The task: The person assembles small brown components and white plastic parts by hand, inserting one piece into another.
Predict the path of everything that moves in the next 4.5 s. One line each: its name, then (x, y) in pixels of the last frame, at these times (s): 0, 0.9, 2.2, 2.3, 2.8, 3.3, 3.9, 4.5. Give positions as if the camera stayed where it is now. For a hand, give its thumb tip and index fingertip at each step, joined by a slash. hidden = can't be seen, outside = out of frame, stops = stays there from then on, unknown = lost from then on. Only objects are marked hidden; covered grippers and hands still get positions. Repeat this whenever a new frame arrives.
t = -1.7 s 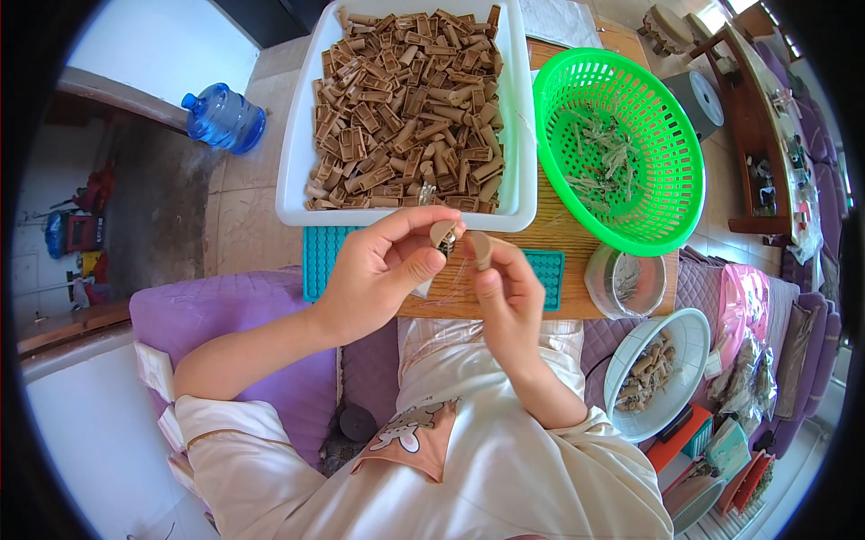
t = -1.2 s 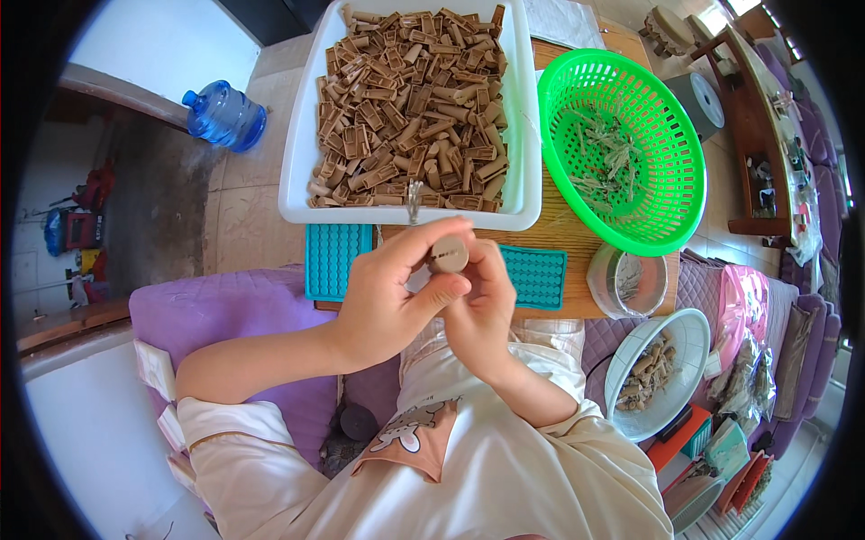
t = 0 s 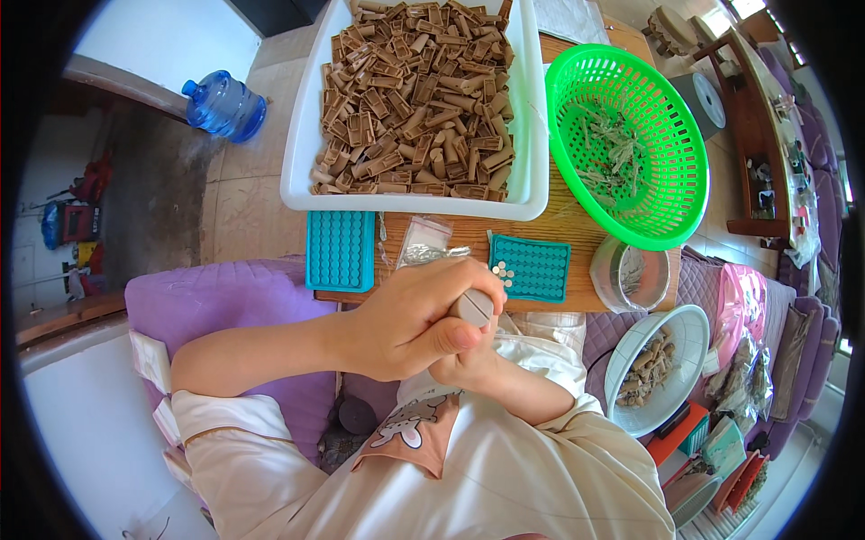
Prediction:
brown plastic half shell: (470, 310) (442, 254) (491, 283) (487, 284) (476, 286) (512, 294) (451, 343) (473, 254)
brown plastic half shell cover: (478, 304) (449, 254) (496, 287) (492, 288) (482, 286) (513, 301) (451, 350) (477, 255)
LED wire light bundle: hidden hidden (464, 247) (487, 239) (431, 227) (433, 235) (436, 245) (466, 196)
left hand: (483, 346)/(489, 303) (433, 222)/(461, 232) (467, 289)/(477, 299) (464, 294)/(470, 311) (460, 319)/(462, 330) (471, 333)/(474, 334) (486, 374)/(497, 311) (485, 305)/(465, 215)
right hand: (427, 322)/(424, 291) (420, 287)/(438, 276) (523, 274)/(482, 255) (528, 275)/(485, 253) (521, 289)/(465, 267) (530, 315)/(491, 277) (426, 364)/(421, 324) (466, 251)/(454, 248)

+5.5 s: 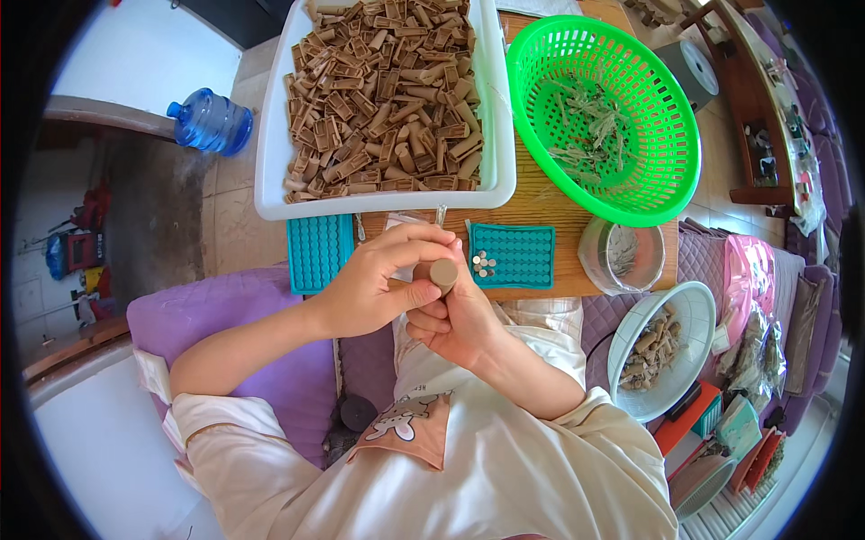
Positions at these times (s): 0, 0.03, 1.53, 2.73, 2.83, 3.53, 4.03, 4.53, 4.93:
brown plastic half shell: (441, 273) (441, 273) (426, 274) (432, 285) (432, 286) (435, 298) (443, 323) (476, 339) hidden
brown plastic half shell cover: (446, 273) (446, 273) (432, 274) (438, 285) (438, 286) (441, 297) (448, 324) (479, 342) hidden
LED wire light bundle: (441, 216) (443, 216) (410, 331) (400, 350) (399, 353) (397, 360) (404, 380) hidden hidden
small white plastic tab: hidden hidden (632, 250) (453, 265) (453, 268) (452, 280) hidden hidden hidden
left hand: (438, 291)/(455, 255) (439, 294)/(454, 257) (414, 249)/(438, 252) (422, 260)/(450, 270) (421, 263)/(452, 272) (430, 278)/(457, 277) (437, 303)/(460, 300) (462, 311)/(479, 313) (401, 223)/(408, 203)
right hand: (459, 241)/(431, 279) (458, 242)/(432, 282) (635, 248)/(635, 240) (465, 269)/(465, 265) (465, 271)/(465, 267) (457, 285)/(460, 280) (466, 300)/(469, 300) (501, 331)/(494, 308) (675, 325)/(677, 322)

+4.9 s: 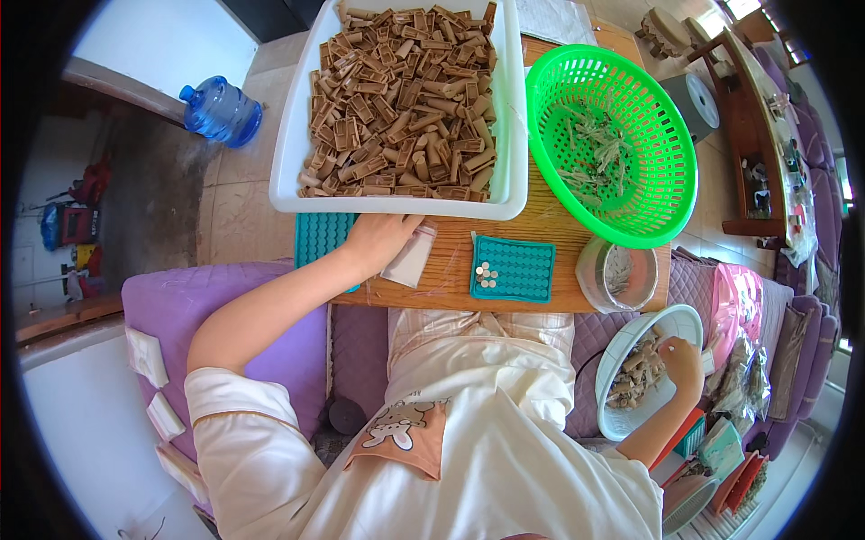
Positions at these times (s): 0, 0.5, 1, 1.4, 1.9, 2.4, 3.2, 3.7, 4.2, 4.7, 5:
LED wire light bundle: hidden (418, 224) (389, 309) (383, 310) (397, 272) (392, 269) (395, 274) (398, 278) hidden hidden hidden
brown plastic half shell: hidden hidden hidden (433, 138) (417, 234) (411, 236) (407, 230) (381, 219) (395, 231) (411, 250) (411, 249)
left hand: (410, 228)/(419, 209) (434, 263)/(442, 242) (426, 298)/(420, 267) (416, 272)/(414, 247) (396, 236)/(398, 229) (395, 232)/(398, 214) (411, 242)/(420, 225) (373, 208)/(393, 200) (389, 226)/(411, 215) (409, 262)/(419, 236) (411, 260)/(423, 231)
right hand: (664, 344)/(666, 341) (486, 177)/(485, 168) (455, 151)/(455, 150) (429, 161)/(441, 146) (412, 246)/(411, 231) (404, 251)/(409, 227) (402, 248)/(393, 228) (398, 248)/(395, 229) (411, 259)/(415, 220) (411, 265)/(408, 241) (416, 265)/(404, 246)

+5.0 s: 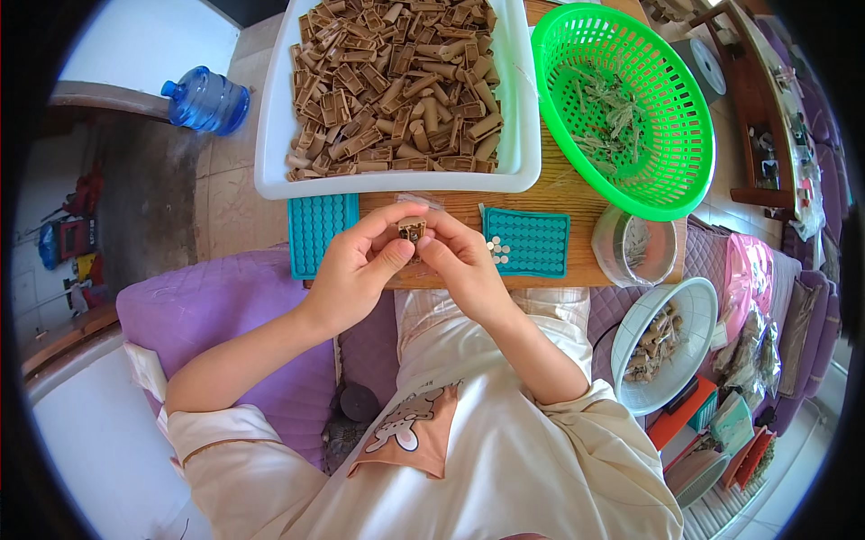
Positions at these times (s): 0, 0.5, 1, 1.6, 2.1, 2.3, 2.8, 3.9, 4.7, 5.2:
brown plastic half shell: (411, 231) (422, 267) (428, 277) (411, 278) (409, 275) (421, 268) (422, 274) (416, 285) (420, 292) (430, 321)
silver button battery: hidden hidden hidden hidden hidden hidden hidden (506, 248) (427, 291) hidden
left hand: (411, 245)/(423, 210) (421, 255)/(438, 238) (429, 268)/(445, 253) (418, 268)/(431, 253) (409, 272)/(424, 255) (415, 282)/(430, 259) (424, 284)/(435, 263) (418, 280)/(433, 272) (423, 305)/(435, 287) (424, 331)/(435, 312)
right hand: (418, 248)/(402, 228) (493, 252)/(493, 231) (503, 242)/(499, 230) (443, 283)/(442, 266) (497, 249)/(494, 229) (494, 248)/(493, 230) (437, 277)/(442, 275) (510, 251)/(508, 242) (443, 298)/(440, 296) (437, 326)/(424, 284)

